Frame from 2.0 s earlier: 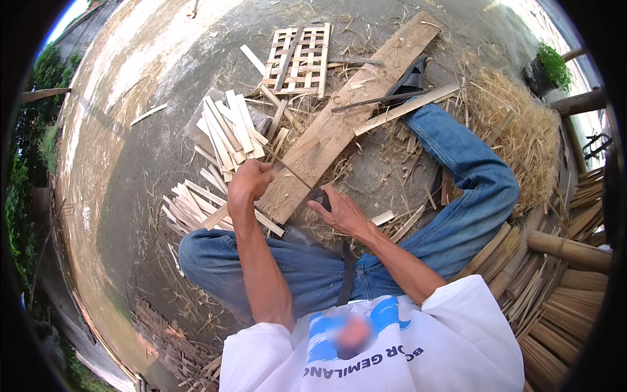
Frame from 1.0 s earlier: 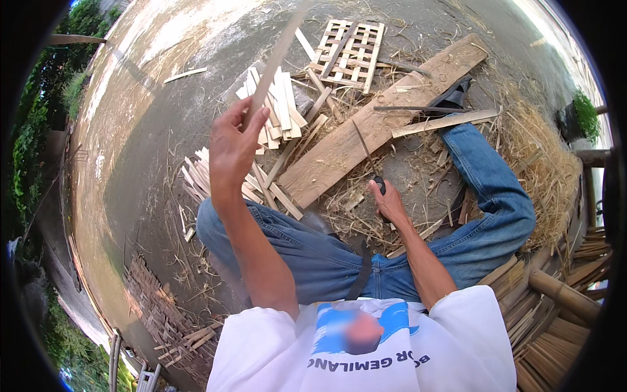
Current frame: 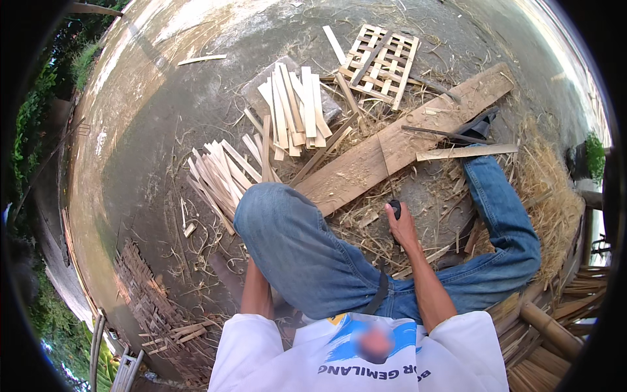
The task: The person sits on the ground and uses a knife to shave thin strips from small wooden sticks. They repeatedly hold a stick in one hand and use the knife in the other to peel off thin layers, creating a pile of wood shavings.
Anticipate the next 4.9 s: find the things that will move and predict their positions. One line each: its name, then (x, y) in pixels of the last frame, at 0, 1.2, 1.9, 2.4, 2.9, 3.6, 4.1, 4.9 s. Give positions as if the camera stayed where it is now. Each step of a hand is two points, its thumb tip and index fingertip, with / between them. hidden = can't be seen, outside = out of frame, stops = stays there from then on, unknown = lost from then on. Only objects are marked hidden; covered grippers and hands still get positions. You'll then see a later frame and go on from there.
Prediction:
large knife with black handle: (390, 184) (391, 186) (390, 172) (392, 185) (386, 188) (439, 199) stops
thin pale bamboo strip: (266, 160) (277, 189) (271, 175) hidden hidden hidden hidden hidden
bunch of pale bamboo strips: hidden hidden (267, 179) (276, 177) (239, 161) (465, 75) (358, 115) (312, 127)
left hand: (273, 213)/(276, 213) (275, 217)/(280, 216) (287, 210)/(277, 213) (294, 196)/(280, 202) (276, 201)/(265, 196) (416, 167)/(398, 117) (399, 136)/(365, 78) (269, 64)/(284, 64)
right hand: (386, 206)/(394, 206) (388, 212)/(398, 211) (388, 215)/(399, 212) (388, 215)/(398, 212) (384, 215)/(399, 210) (457, 58)/(437, 70) (343, 135)/(342, 120) (376, 177)/(370, 195)

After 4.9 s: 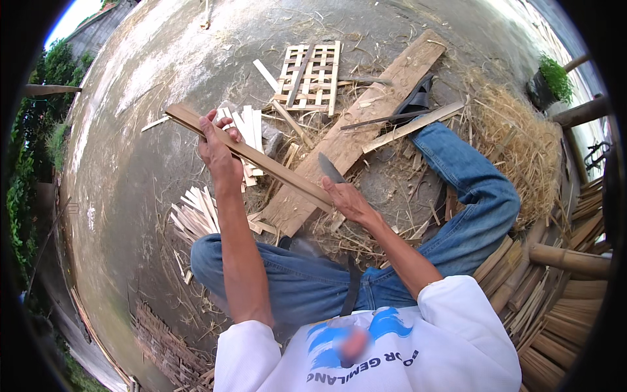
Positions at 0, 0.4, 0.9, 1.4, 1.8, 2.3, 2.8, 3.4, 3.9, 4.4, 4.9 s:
bunch of pale bamboo strips: (251, 157) (262, 148) (272, 160) (279, 166) (279, 163) (273, 160) (314, 125) (352, 79) (336, 55) (312, 61) (313, 71)
left hand: (199, 118)/(214, 112) (215, 114)/(228, 116) (243, 117)/(252, 117) (249, 120)/(254, 114) (253, 118)/(267, 116) (262, 117)/(257, 123) (250, 112)/(239, 126) (275, 115)/(279, 118) (302, 138)/(296, 131) (308, 157)/(302, 146) (303, 160)/(297, 148)
right hand: (321, 181)/(328, 199) (315, 191)/(322, 179) (323, 192)/(307, 208) (329, 188)/(321, 194) (320, 200)/(317, 204) (308, 219)/(312, 212) (326, 182)/(329, 189) (365, 119)/(369, 126) (355, 97)/(359, 108) (324, 100)/(329, 105) (347, 120)/(352, 121)

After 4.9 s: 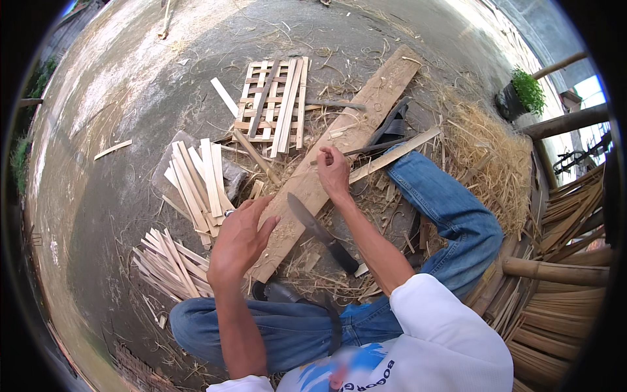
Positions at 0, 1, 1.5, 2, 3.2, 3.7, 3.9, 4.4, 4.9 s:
large knife with black handle: (322, 233) (320, 228) (319, 225) (326, 216) (324, 179) (320, 184) (320, 183) (330, 189) (327, 211)
bamboo slat with dark outer skin: (394, 155) (301, 200) (221, 189) (247, 184) (293, 196) (295, 196) (295, 197) (309, 214) (301, 207)
left hand: (278, 217)/(269, 198) (244, 156)/(242, 156) (206, 157)/(201, 145) (222, 155)/(225, 144) (299, 180)/(296, 166) (300, 181)/(300, 162) (302, 178)/(301, 161) unknown
right hand: (319, 152)/(323, 151) (325, 231)/(300, 249) (326, 250)/(339, 234) (321, 230)/(323, 238) (324, 217)/(306, 177) (321, 225)/(308, 171) (320, 222)/(311, 167) (331, 223)/(335, 158) (320, 229)/(328, 181)

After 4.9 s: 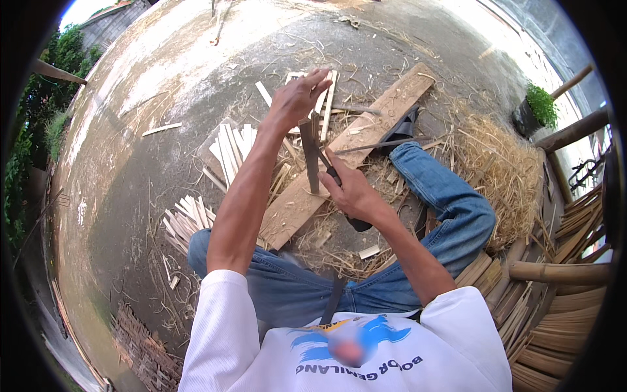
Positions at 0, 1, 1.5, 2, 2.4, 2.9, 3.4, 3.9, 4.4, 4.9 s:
large knife with black handle: (330, 169) (326, 165) (346, 160) (364, 197) (296, 195) (310, 202) (316, 205) (316, 206) (332, 197) (343, 189)
bamboo slat with dark outer skin: (310, 157) (310, 149) (311, 148) (289, 147) (284, 159) (282, 157) (275, 160) (279, 158) (270, 163) (294, 150)
left hand: (329, 82)/(327, 70) (309, 106)/(304, 101) (305, 117)/(302, 108) (262, 116)/(260, 115) (252, 142)/(249, 139) (248, 138)/(246, 135) (245, 142)/(242, 139) (244, 144)/(243, 141) (228, 141)/(223, 133) (310, 164)/(303, 154)
right hand: (322, 176)/(332, 147) (324, 180)/(333, 178) (351, 172)/(356, 166) (357, 206)/(369, 203) (296, 208)/(301, 218) (313, 213)/(316, 219) (313, 213)/(315, 228) (312, 212)/(316, 229) (327, 212)/(336, 221) (329, 194)/(335, 203)

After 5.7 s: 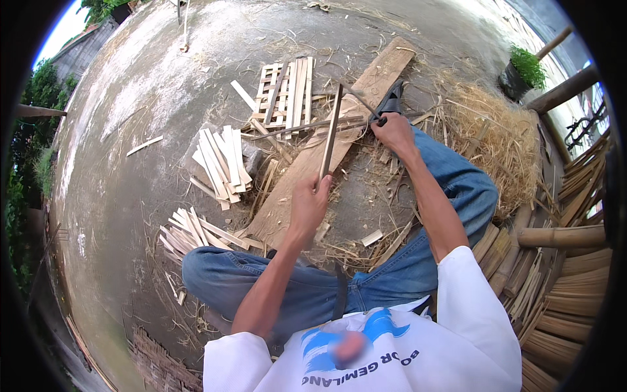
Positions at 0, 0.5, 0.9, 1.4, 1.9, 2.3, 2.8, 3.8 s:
large knife with black handle: (370, 109) (357, 141) (411, 80) (315, 93) (328, 137) (317, 149) (316, 148) (307, 145)
bamboo slat with dark outer skin: (329, 147) (322, 168) (351, 150) (310, 136) (294, 141) (301, 142) (302, 142) (299, 153)
left hand: (329, 178)/(330, 176) (334, 176)/(326, 160) (352, 182)/(342, 159) (318, 151)/(307, 131) (301, 149)/(298, 137) (308, 152)/(303, 135) (308, 150)/(304, 134) (285, 153)/(257, 137)
right hand: (379, 122)/(386, 121) (359, 159)/(367, 159) (398, 80)/(389, 90) (303, 127)/(311, 121) (324, 158)/(316, 151) (326, 156)/(303, 143) (325, 154)/(307, 153) (319, 153)/(307, 123)

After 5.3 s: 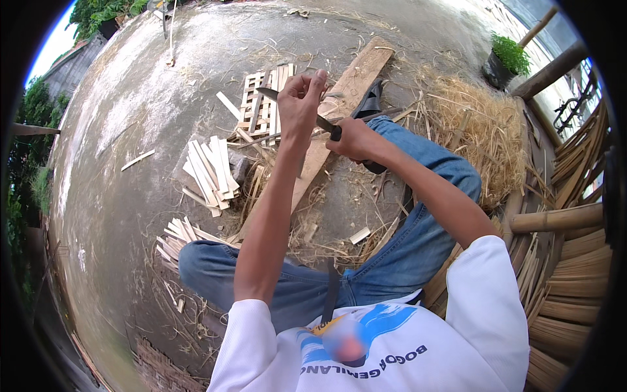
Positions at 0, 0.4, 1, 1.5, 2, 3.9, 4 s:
large knife with black handle: (318, 121) (320, 135) (314, 166) (318, 194) (274, 203) (273, 209) (265, 210)
bamboo slat with dark outer skin: (306, 122) (313, 115) (308, 130) (276, 140) (245, 169) (240, 179) (239, 177)
left hand: (320, 73)/(322, 88) (316, 70)/(316, 82) (310, 73)/(309, 83) (255, 95)/(257, 108) (181, 161)/(196, 165) (174, 175)/(192, 191) (173, 175)/(191, 191)
right hand: (329, 146)/(343, 147) (327, 154)/(338, 153) (315, 189)/(325, 189) (318, 209)/(328, 209) (275, 215)/(286, 221) (281, 219)/(294, 226) (279, 220)/(292, 227)

